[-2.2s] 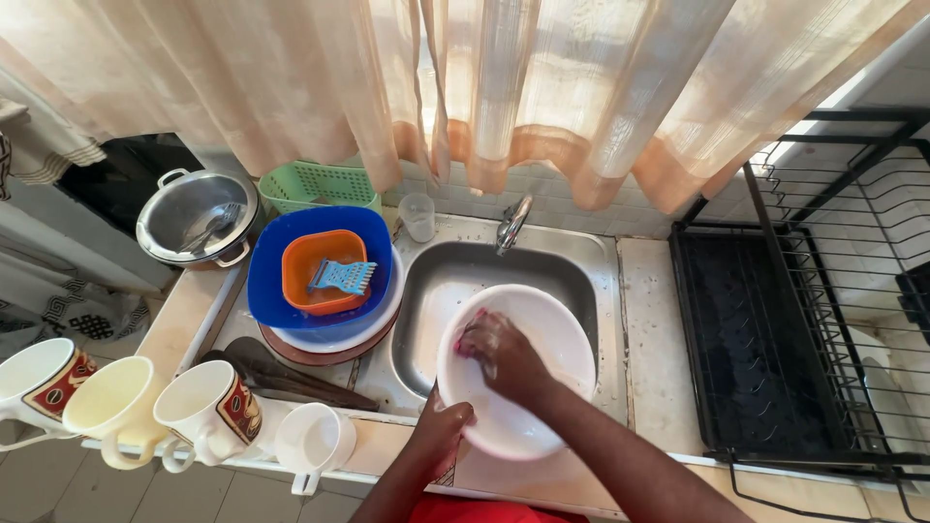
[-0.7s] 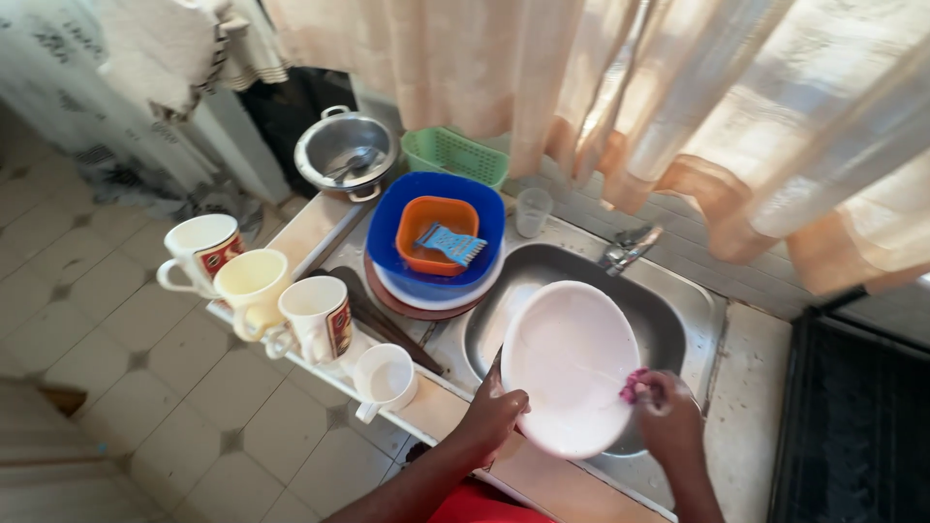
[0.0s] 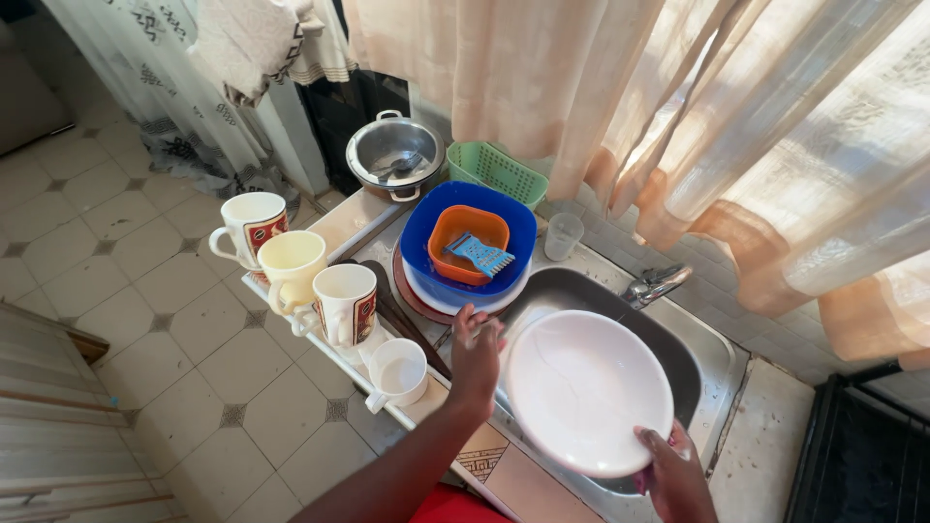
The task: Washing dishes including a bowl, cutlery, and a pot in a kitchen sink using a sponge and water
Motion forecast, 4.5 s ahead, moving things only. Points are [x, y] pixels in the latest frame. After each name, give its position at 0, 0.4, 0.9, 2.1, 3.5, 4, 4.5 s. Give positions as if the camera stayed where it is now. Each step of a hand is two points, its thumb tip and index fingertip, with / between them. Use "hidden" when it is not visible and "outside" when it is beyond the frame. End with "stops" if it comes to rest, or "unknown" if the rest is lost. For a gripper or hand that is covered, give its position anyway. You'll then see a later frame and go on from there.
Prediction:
white plastic bowl: [589, 392] [591, 378] [571, 369] [440, 294] stops
pink sponge cloth: [641, 477] [647, 461] [634, 446] [541, 352] [648, 396] [656, 402] [620, 397]
left hand: [490, 323]/[474, 306] [483, 289]/[486, 287] [478, 291]/[482, 282] [480, 292]/[474, 293] [401, 167]/[390, 162] [398, 154]/[393, 148] [436, 281]/[452, 298]
right hand: [638, 424]/[645, 409] [641, 412]/[642, 404] [625, 401]/[627, 388] [536, 332]/[534, 329] [646, 390]/[649, 378] [666, 392]/[660, 382] [626, 383]/[622, 376]

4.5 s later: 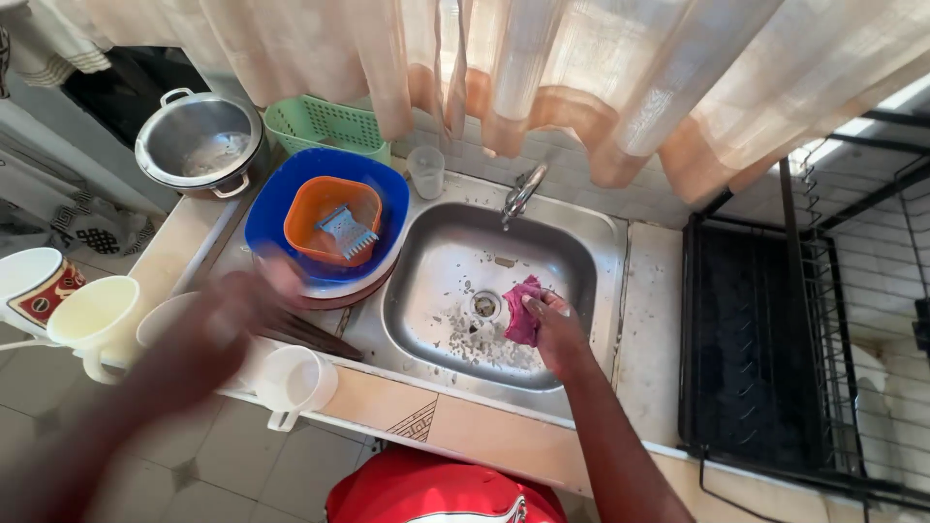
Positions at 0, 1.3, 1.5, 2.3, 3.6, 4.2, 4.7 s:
pink sponge cloth: [525, 311] [528, 324] [524, 320] [538, 337] [529, 309] stops
left hand: [266, 284]/[302, 293] [491, 352]/[496, 349] [490, 340]/[490, 339] [491, 336]/[498, 341] [496, 341]/[501, 351] [499, 343]/[504, 354] [502, 346]/[508, 349]
right hand: [525, 296]/[521, 290] [508, 320]/[516, 314] [501, 314]/[511, 315] [534, 321]/[536, 324] [525, 310]/[532, 295] [527, 303]/[520, 304] [529, 302]/[519, 303]

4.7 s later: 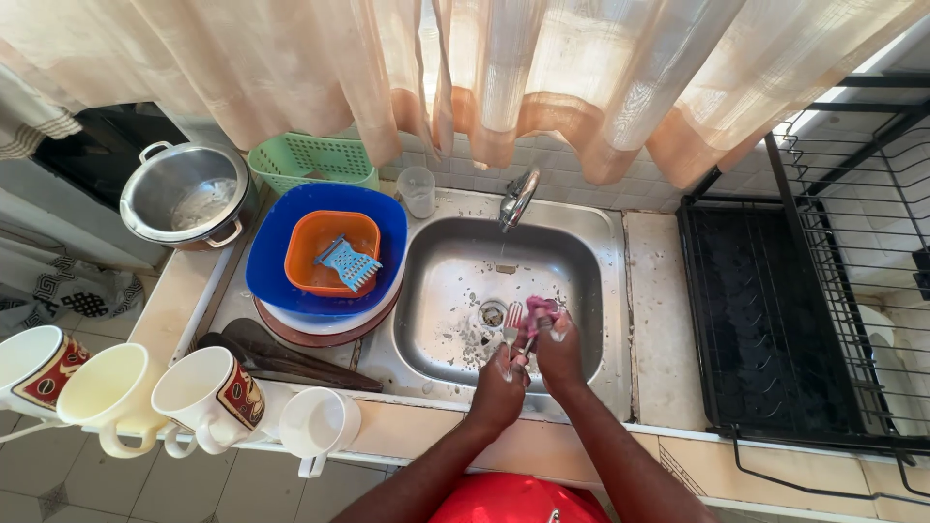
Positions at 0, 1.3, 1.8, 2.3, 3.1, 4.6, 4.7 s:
pink sponge cloth: [538, 315] [556, 319] [520, 323] [522, 330] [534, 319] [538, 329] [518, 348]
metal spoon: [529, 340] [533, 348] [534, 309] [536, 316] [524, 342] [546, 323] [541, 331]
metal fork: [510, 328] [503, 329] [490, 320] [492, 325] [496, 322] [498, 322] [496, 331]
left hand: [521, 357]/[527, 359] [513, 357]/[521, 372] [504, 346]/[513, 360] [505, 355]/[513, 368] stops
right hand: [542, 309]/[531, 311] [560, 318]/[552, 312] [531, 311]/[522, 306] [526, 325]/[520, 318] [540, 311]/[528, 305] [538, 321]/[539, 317] [527, 340]/[516, 331]

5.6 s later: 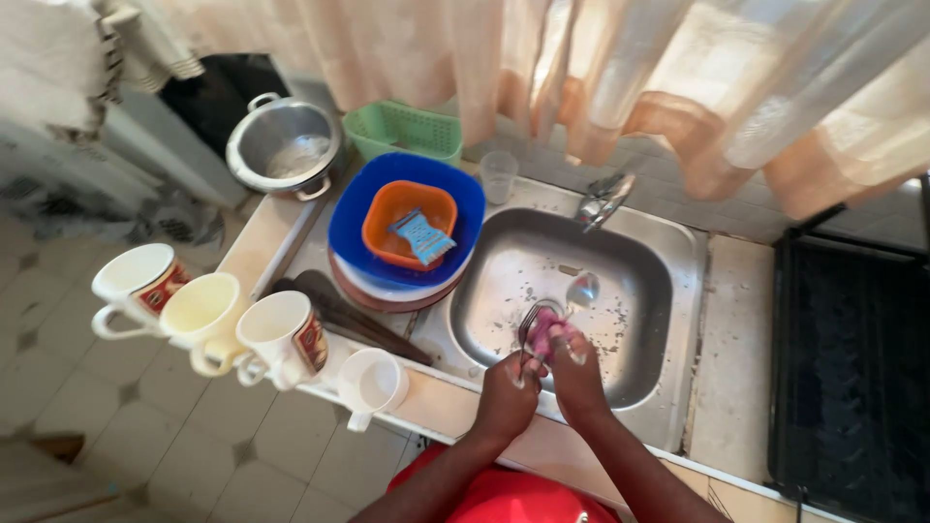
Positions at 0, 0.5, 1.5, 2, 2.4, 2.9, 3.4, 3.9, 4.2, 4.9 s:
pink sponge cloth: [545, 331] [604, 341] [650, 350] [635, 368] [615, 374] [592, 351] [594, 357] [579, 350] [581, 343] [571, 336]
metal spoon: [575, 299] [545, 299] [405, 249] stops
metal fork: [525, 336] [496, 333] [470, 330] [544, 330] [569, 337] [581, 360] [576, 387] [595, 349] [584, 374] [591, 329]
left hand: [528, 367]/[539, 375] [510, 352]/[528, 369] [469, 317]/[500, 324] [544, 355]/[562, 356] [558, 365]/[579, 372] [573, 372]/[579, 393] [587, 379]/[590, 410] [577, 369]/[576, 398] [578, 373]/[575, 390] [568, 360]/[572, 389]
right hand: [553, 332]/[533, 331] [621, 332]/[602, 320] [672, 330]/[644, 333] [631, 375]/[630, 353] [617, 384]/[620, 358] [611, 377]/[578, 331] [603, 346]/[582, 343] [599, 331]/[578, 334] [594, 332]/[578, 328] [582, 324]/[564, 324]

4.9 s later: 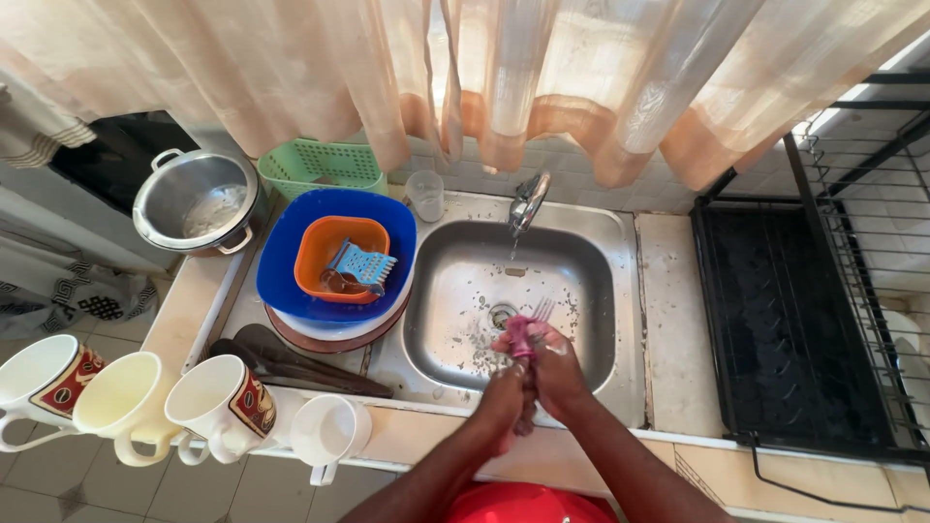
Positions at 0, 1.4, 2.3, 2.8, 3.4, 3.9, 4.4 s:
pink sponge cloth: [519, 337] [547, 313] [521, 317] [523, 302] [522, 285] [546, 316] [568, 326]
metal fork: [536, 327] [544, 336] [511, 352] [515, 357] [503, 341] [355, 291] [362, 285]
left hand: [521, 361]/[528, 389] [525, 369]/[538, 388] [498, 373]/[505, 397] [504, 387]/[511, 411] [474, 388]/[480, 416] [394, 342]/[404, 356] [380, 310]/[398, 320]
right hand: [527, 323]/[511, 327] [556, 306]/[541, 302] [522, 304]/[508, 304] [525, 298]/[513, 283] [534, 278]/[529, 265] [565, 295]/[550, 293] [583, 304]/[571, 304]

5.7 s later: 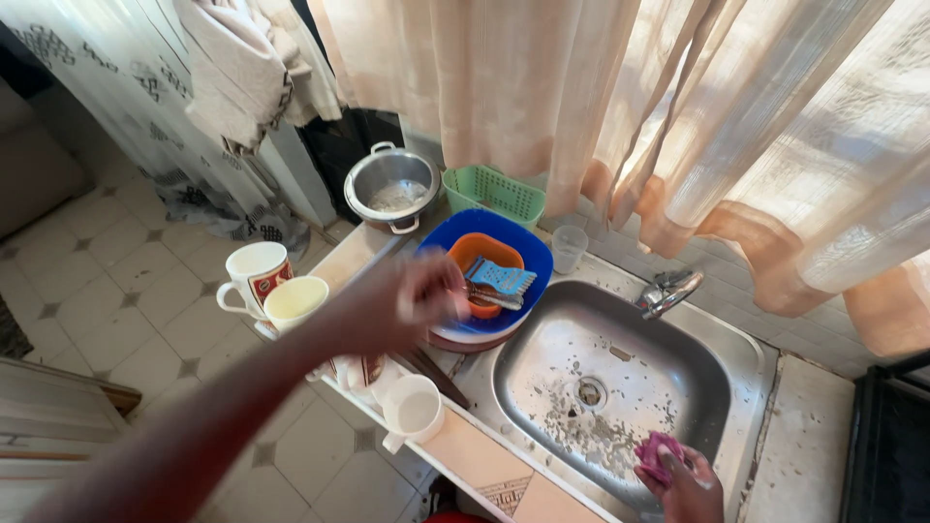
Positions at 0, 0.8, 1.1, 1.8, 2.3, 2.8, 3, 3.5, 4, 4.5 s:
pink sponge cloth: [658, 456] [684, 479] [685, 482] [685, 483] [672, 474] [679, 493] [708, 507] [694, 498] [669, 464] [654, 443]
shiny steel pot: [391, 185] [391, 185] [392, 180] [393, 176] [401, 133] [649, 392] [643, 407] [619, 390] [610, 398] [601, 406]
left hand: [461, 306]/[453, 307] [414, 214]/[411, 206] [413, 218]/[414, 208] [406, 213]/[416, 191] [411, 170]/[412, 164] [585, 391]/[591, 395] [594, 399]/[598, 402] [585, 388]/[580, 381] [586, 395]/[591, 407] [587, 395]/[591, 407]
right hand: [664, 445]/[669, 450] [695, 473]/[710, 485] [693, 474]/[699, 478] [694, 471]/[704, 482] [676, 458]/[672, 457] [694, 467]/[690, 478] [708, 488]/[710, 488] [695, 482]/[698, 492] [688, 443]/[678, 442] [689, 439]/[667, 425]

